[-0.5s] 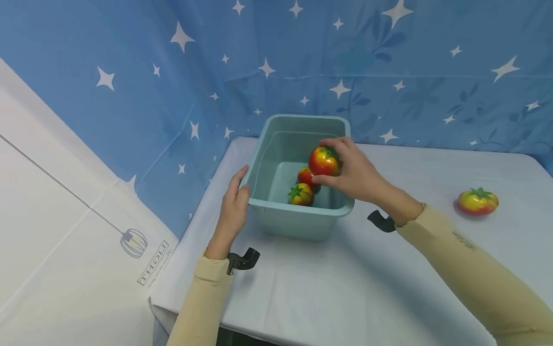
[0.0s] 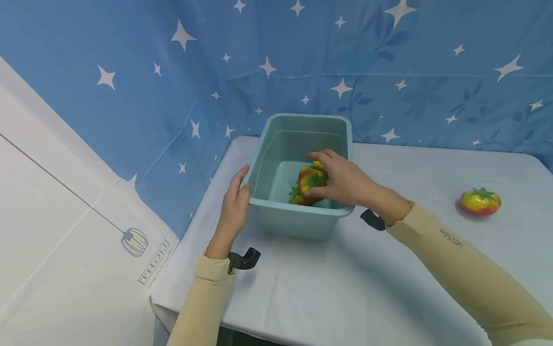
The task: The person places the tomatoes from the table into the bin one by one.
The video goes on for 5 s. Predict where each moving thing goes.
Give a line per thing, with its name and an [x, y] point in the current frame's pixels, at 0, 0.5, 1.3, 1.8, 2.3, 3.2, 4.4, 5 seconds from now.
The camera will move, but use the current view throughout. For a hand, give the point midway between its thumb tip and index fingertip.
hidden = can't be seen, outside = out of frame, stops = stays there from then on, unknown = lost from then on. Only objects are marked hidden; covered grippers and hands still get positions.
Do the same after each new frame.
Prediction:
red and yellow tomato: [314, 184] [322, 202] stops
yellow and red tomato: [480, 202] [480, 202] [480, 202] [480, 202] [481, 200] [469, 187] [401, 172] [374, 159]
right hand: [310, 175] [349, 157] [469, 159] [488, 183] [482, 192] [466, 179] [395, 167] [372, 154]

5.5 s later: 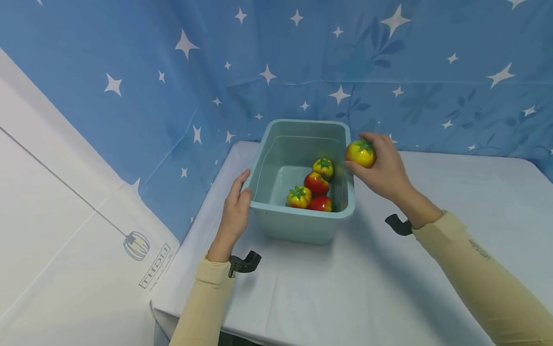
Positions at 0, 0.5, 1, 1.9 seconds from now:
yellow and red tomato: [360, 155] [344, 154] [320, 166] [320, 192]
right hand: [358, 149] [341, 149] [315, 164] [311, 163]

